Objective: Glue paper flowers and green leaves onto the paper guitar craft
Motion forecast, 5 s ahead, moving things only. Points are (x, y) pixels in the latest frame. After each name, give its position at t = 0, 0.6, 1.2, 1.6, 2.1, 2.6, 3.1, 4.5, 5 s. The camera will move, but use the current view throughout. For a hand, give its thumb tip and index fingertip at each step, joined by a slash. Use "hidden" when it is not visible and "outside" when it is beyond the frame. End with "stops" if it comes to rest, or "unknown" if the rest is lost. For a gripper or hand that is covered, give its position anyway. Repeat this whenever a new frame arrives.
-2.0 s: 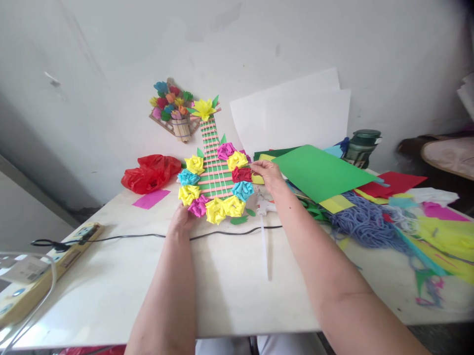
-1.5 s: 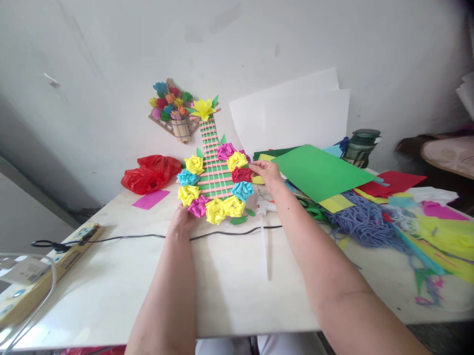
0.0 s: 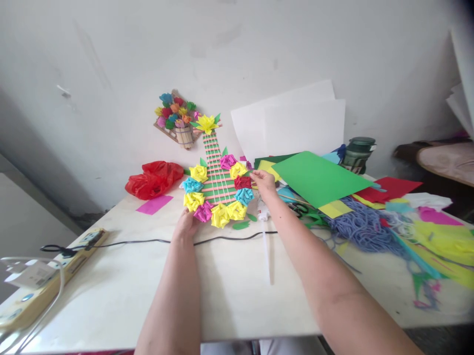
left hand: (203, 210)/(199, 200) (203, 209)/(199, 200) (202, 207)/(199, 199) (202, 207)/(199, 197) (203, 206)/(204, 197) (199, 206)/(202, 199) (190, 191)/(185, 183) (231, 176)/(232, 176) (227, 180)/(227, 182)
right hand: (249, 173)/(250, 174) (248, 173)/(248, 176) (250, 169)/(247, 175) (252, 173)/(250, 179) (255, 179)/(253, 184) (255, 183)/(253, 186) (246, 177)/(245, 176) (233, 180)/(233, 182) (270, 206)/(267, 198)

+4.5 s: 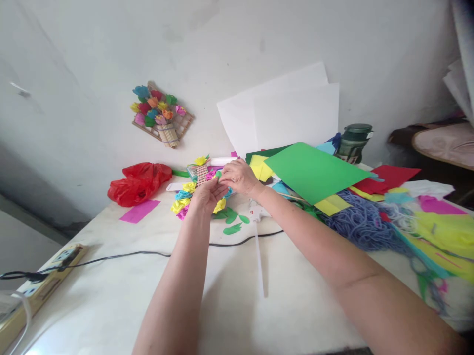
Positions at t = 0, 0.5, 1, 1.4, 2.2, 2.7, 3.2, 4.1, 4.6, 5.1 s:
white hot glue gun: (256, 211) (256, 211) (257, 205) (251, 175) (241, 178) (242, 178) (241, 177) (240, 177) (239, 179) (248, 193)
small green paper leaf: (218, 176) (213, 181) (204, 181) (206, 185) (211, 187) (212, 188) (211, 187) (210, 186) (203, 181) (196, 177)
left hand: (217, 178)/(219, 177) (213, 183)/(214, 184) (205, 182)/(202, 187) (206, 186)/(203, 190) (209, 188)/(207, 192) (211, 187)/(207, 191) (209, 188)/(206, 191) (210, 187)/(207, 191) (202, 183)/(199, 186) (193, 181)/(192, 183)
right hand: (220, 181)/(220, 183) (262, 207)/(259, 198) (262, 210)/(260, 205) (250, 187)/(249, 186) (238, 193)/(244, 196) (240, 192)/(247, 194) (240, 191)/(249, 196) (241, 191)/(248, 196) (240, 193)/(248, 197) (262, 200)/(255, 192)

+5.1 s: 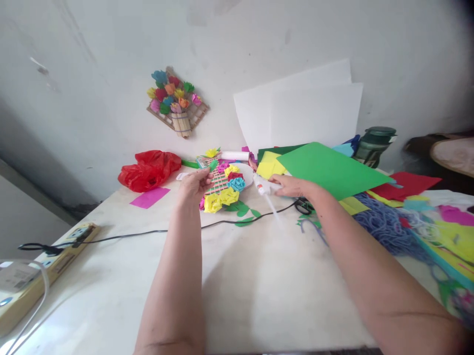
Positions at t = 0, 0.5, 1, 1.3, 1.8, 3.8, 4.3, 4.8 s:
white hot glue gun: (265, 186) (267, 203) stops
small green paper leaf: (213, 166) (222, 168) hidden hidden hidden (250, 170) stops
left hand: (210, 170)/(209, 171) (219, 170)/(215, 174) (233, 174)/(229, 179) (232, 173)/(230, 178) (232, 177)/(234, 179) (213, 205)/(205, 195) (210, 206)/(204, 194) (209, 206)/(202, 193)
right hand: (276, 195)/(268, 186) (272, 192)/(267, 188) (236, 173)/(236, 177) (237, 173)/(238, 180) (238, 177)/(238, 184) (255, 166)/(256, 166) stops

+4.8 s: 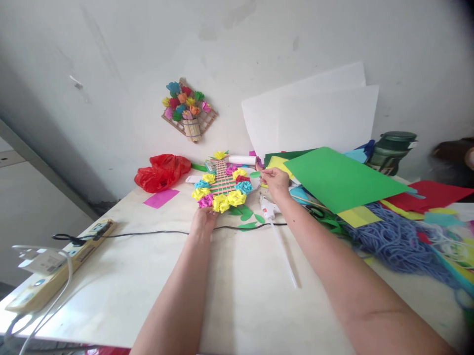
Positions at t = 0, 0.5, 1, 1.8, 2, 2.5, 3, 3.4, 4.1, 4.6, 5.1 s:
paper guitar craft with flowers: (221, 184) (224, 181) (229, 174) stops
small green paper leaf: (255, 175) (260, 167) (265, 161) (262, 166) stops
right hand: (260, 173)/(262, 173) (264, 164)/(267, 164) (271, 159)/(273, 160) (266, 163)/(269, 164) (267, 163)/(269, 164) (267, 164)/(270, 165) (267, 165)/(269, 167) (266, 164)/(267, 167) (267, 166)/(268, 169) (269, 165)/(266, 168) (271, 164)/(267, 168)

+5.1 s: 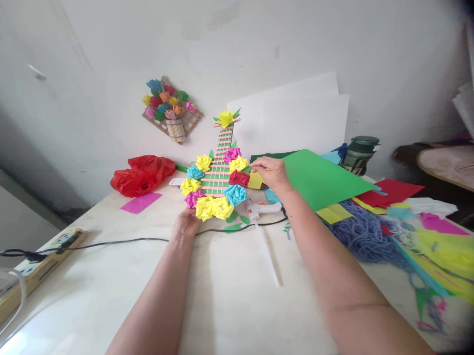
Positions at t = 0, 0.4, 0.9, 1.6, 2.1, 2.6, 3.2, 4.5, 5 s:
paper guitar craft with flowers: (216, 177) (217, 177) (217, 177) (218, 180) (216, 179) (217, 179) (219, 179) (204, 180) (206, 184)
small green paper leaf: (247, 170) (247, 170) (245, 171) (246, 173) (245, 171) (245, 172) (246, 173) (225, 170) (226, 174)
left hand: (198, 211)/(196, 196) (197, 211)/(196, 196) (197, 211)/(195, 197) (198, 211)/(195, 196) (197, 210)/(195, 199) (198, 210)/(195, 198) (199, 210)/(196, 197) (195, 209)/(188, 201) (197, 209)/(190, 203)
right hand: (254, 166)/(250, 170) (252, 167)/(248, 171) (251, 168)/(244, 171) (250, 170)/(248, 171) (255, 163)/(253, 166) (248, 173)/(248, 174) (248, 174)/(249, 178) (256, 174)/(251, 171) (256, 179)/(250, 178)

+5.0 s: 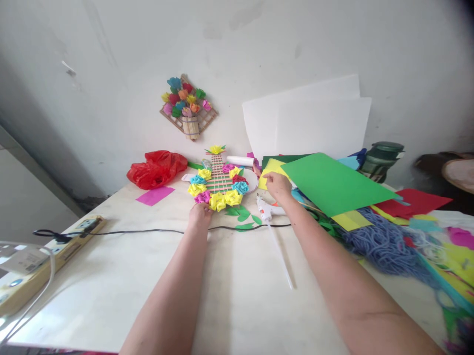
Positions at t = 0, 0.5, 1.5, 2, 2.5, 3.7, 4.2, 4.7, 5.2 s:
left hand: (209, 206)/(203, 199) (206, 202)/(196, 198) (216, 200)/(213, 188) (217, 201)/(217, 189) (226, 196)/(225, 189) (220, 205)/(224, 203) (233, 213)/(236, 211) (230, 217)/(231, 210) (229, 218)/(231, 213)
right hand: (270, 180)/(263, 178) (266, 182)/(261, 178) (240, 169)/(241, 173) unknown

